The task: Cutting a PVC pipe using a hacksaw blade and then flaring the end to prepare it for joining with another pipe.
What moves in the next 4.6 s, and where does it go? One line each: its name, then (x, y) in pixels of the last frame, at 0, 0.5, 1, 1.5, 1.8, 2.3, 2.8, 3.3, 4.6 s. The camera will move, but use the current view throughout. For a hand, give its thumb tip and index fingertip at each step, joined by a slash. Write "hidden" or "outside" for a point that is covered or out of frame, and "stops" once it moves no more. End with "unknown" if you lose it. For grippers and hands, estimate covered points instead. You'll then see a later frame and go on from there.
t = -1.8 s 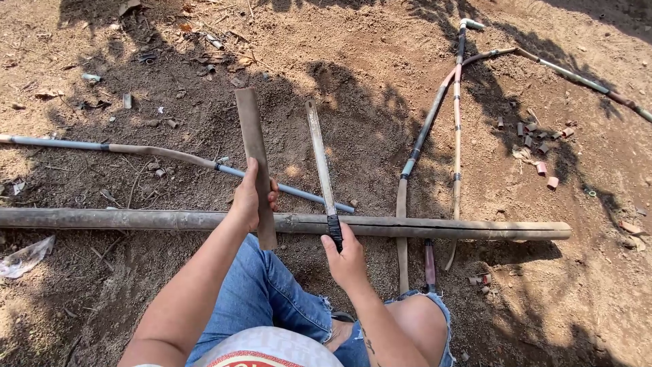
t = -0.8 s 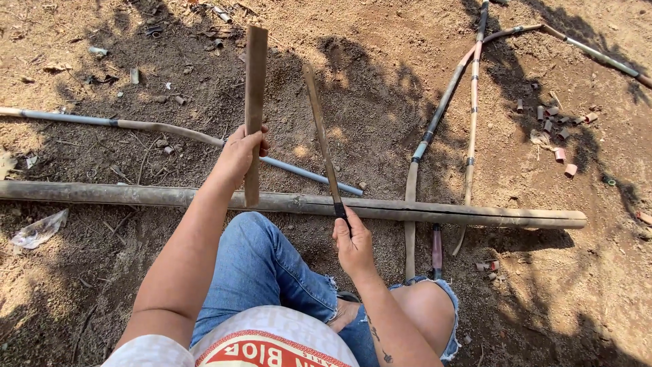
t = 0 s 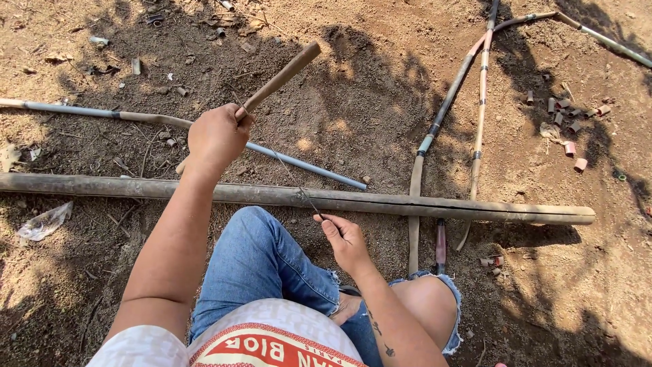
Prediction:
short flat tan hose with red lining: (248, 108) (264, 120) (276, 139) (277, 141) (282, 143) (283, 154) (284, 152) (284, 155) (293, 155)
hacksaw blade with black taped handle: (279, 159) (284, 161) (290, 167) (292, 167) (294, 165) (296, 167) (295, 167) (294, 168) (301, 165)
left hand: (248, 124)/(243, 130) (263, 135)/(260, 138) (274, 149)/(270, 154) (272, 150)/(271, 153) (279, 151)/(277, 158) (283, 160)/(277, 166) (283, 156)/(278, 164) (284, 160)/(277, 169) (292, 163)/(287, 168)

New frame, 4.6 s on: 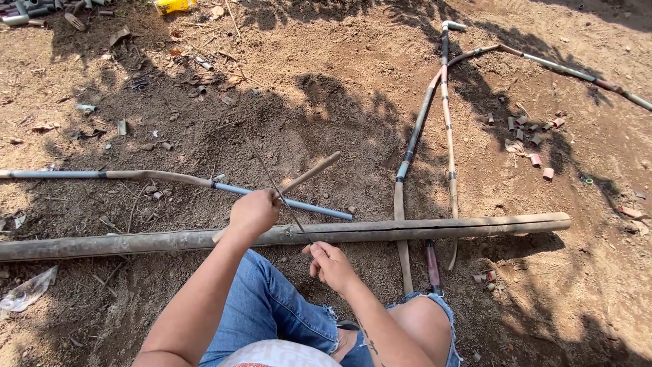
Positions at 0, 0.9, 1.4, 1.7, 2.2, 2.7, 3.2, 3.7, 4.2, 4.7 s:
short flat tan hose with red lining: (277, 194) (286, 202) (296, 212) (289, 205) (293, 208) (295, 215) (298, 222) (303, 228) (296, 216) (292, 214)
hacksaw blade with black taped handle: (285, 203) (299, 214) stops
left hand: (276, 201)/(272, 206) (286, 204)/(282, 212) (292, 219)/(287, 225) (283, 209)/(278, 216) (292, 213)/(287, 221) (293, 224)/(286, 228) (295, 237)/(287, 236) (300, 243)/(292, 242) (293, 224)/(287, 230) (293, 220)/(282, 226)

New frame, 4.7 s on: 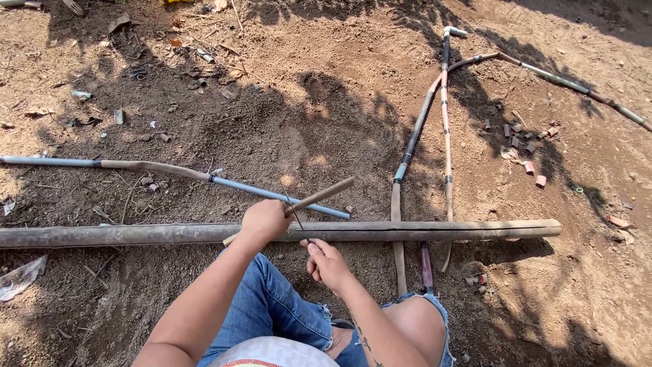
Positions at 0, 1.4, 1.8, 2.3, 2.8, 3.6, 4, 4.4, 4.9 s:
short flat tan hose with red lining: (289, 210) (276, 200) (283, 209) (284, 200) (284, 205) (289, 212) (288, 211) (296, 221) (292, 219)
left hand: (290, 217)/(279, 222) (278, 209)/(269, 217) (284, 217)/(276, 223) (285, 211)/(276, 214) (284, 215)/(275, 219) (288, 221)/(279, 226) (291, 220)/(280, 225) (297, 231)/(286, 234) (290, 226)/(281, 232)

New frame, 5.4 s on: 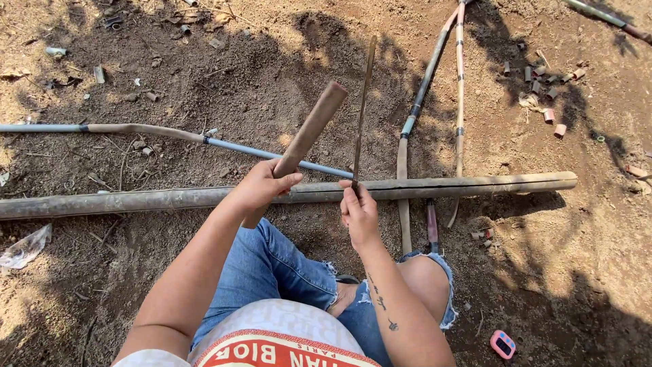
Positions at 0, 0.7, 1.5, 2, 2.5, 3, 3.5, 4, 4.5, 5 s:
short flat tan hose with red lining: (290, 160) (255, 164) (294, 200) (299, 208) (309, 217) (313, 207) (316, 209) (329, 206) (323, 195) (321, 204)
hacksaw blade with black taped handle: (362, 120) (316, 135) (378, 147) (368, 155) (351, 161) (358, 161) (367, 159) (375, 161) (358, 158) (367, 157)
left hand: (301, 178)/(295, 178) (263, 140)/(270, 133) (319, 202)/(324, 188) (324, 206)/(316, 204) (324, 210)/(329, 207) (326, 208)/(332, 186) (330, 209)/(336, 198) (325, 218)/(335, 197) (320, 209)/(330, 185) (322, 209)/(327, 201)
right hand: (349, 189)/(339, 185) (319, 209)/(311, 204) (318, 209)/(337, 184) (318, 199)/(332, 188) (322, 202)/(327, 188) (325, 197)/(333, 176) (332, 193)/(340, 179) (345, 188)/(348, 172) (327, 201)/(332, 179) (327, 201)/(334, 182)

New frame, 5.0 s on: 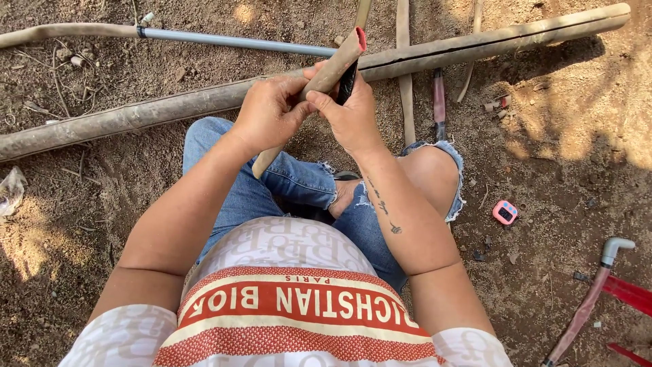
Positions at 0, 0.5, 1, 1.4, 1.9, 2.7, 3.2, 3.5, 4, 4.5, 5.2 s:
short flat tan hose with red lining: (304, 102) (318, 85) (318, 83) (316, 89) (294, 112) (149, 111) (126, 108) (126, 107) (138, 108) (133, 87) (152, 95)
hacksaw blade with black taped handle: (362, 20) (383, 23) (368, 14) (373, 14) (313, 27) (242, 49) (205, 55) (205, 55) (232, 64) (200, 58) (205, 48)
left hand: (306, 109)/(312, 97) (308, 115)/(318, 93) (318, 109)/(319, 80) (308, 114)/(312, 95) (317, 109)/(317, 68) (210, 30)/(204, 39) (188, 23)/(180, 48) (191, 21)/(181, 45) (194, 19)/(185, 47) (195, 19)/(188, 31) (213, 29)/(208, 40)
right hand: (311, 98)/(317, 68) (324, 86)/(335, 48) (312, 91)/(326, 59) (306, 98)/(323, 81) (289, 125)/(295, 111) (289, 132)/(278, 116) (287, 136)/(280, 122) (288, 135)/(278, 122) (293, 131)/(277, 124) (288, 136)/(278, 124) (292, 132)/(284, 116)

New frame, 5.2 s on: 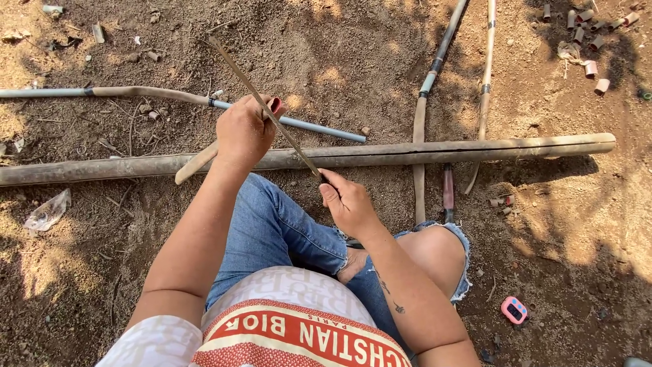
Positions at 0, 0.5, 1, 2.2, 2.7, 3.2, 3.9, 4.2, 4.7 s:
short flat tan hose with red lining: (222, 144) (243, 156) (269, 139) (218, 153) (215, 150) (217, 151) (232, 163) (246, 172) (232, 162)
hacksaw blade with black taped handle: (271, 116) (304, 126) (309, 139) (280, 118) (274, 118) (281, 117) (301, 138) (308, 140) (306, 148)
left hand: (278, 105)/(272, 112) (292, 127)/(290, 118) (280, 107)/(280, 115) (281, 122)/(275, 130) (265, 106)/(256, 119) (277, 115)/(270, 125) (290, 127)/(287, 124) (305, 148)/(305, 148) (287, 128)/(286, 128)

